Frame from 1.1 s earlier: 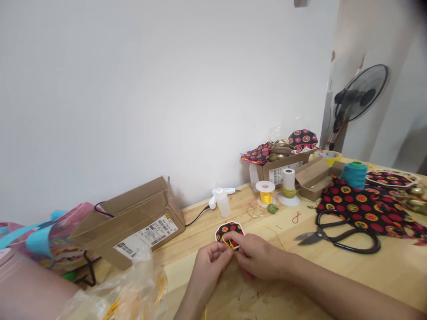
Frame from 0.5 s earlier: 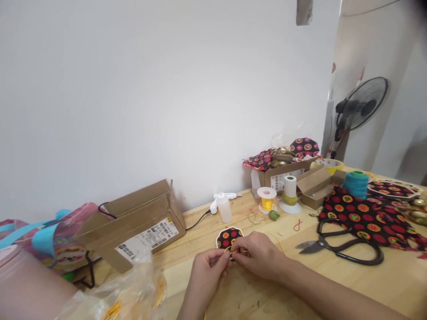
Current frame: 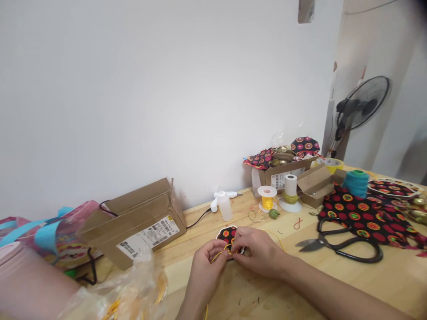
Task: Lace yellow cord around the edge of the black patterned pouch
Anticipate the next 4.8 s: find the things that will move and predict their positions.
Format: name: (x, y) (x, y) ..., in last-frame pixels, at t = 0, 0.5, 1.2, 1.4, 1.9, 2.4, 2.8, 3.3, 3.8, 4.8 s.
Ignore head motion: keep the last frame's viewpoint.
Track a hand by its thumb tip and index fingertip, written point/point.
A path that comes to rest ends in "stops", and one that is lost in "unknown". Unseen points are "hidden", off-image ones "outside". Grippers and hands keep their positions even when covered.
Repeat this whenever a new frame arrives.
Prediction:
yellow cord: (228, 250) (232, 248) (235, 253) (237, 251) (235, 250) (233, 248) stops
left hand: (232, 250)/(229, 246) (236, 254)/(231, 244) (235, 254)/(231, 245) (237, 256)/(233, 249) (233, 252)/(234, 254) (232, 249)/(231, 256) (231, 248)/(232, 247) (234, 249)/(237, 249) (234, 251)/(237, 249) (235, 250)/(232, 251)
right hand: (234, 253)/(231, 257) (234, 250)/(232, 253) (241, 260)/(240, 250) (244, 246)/(242, 247) (244, 225)/(244, 231) (241, 220)/(243, 225) (239, 223)/(242, 228) (241, 221)/(245, 227) (238, 231)/(238, 228) (235, 241)/(234, 247)

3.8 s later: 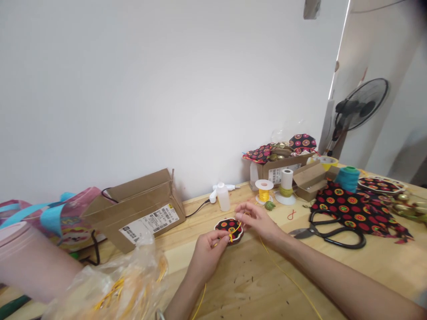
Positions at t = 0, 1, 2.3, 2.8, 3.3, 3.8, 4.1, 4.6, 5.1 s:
left hand: (231, 236)/(234, 235) (233, 235)/(230, 237) (230, 236)/(231, 236) (229, 234)/(230, 235) (228, 234)/(230, 233) (230, 235)/(234, 232) (228, 235)/(232, 236) (229, 236)/(235, 237) (228, 246)/(233, 254)
right hand: (235, 218)/(235, 216) (232, 227)/(232, 233) (231, 230)/(230, 236) (232, 227)/(230, 231) (231, 231)/(227, 234) (233, 229)/(231, 234) (236, 222)/(233, 227) (240, 215)/(238, 217) (227, 242)/(215, 241)

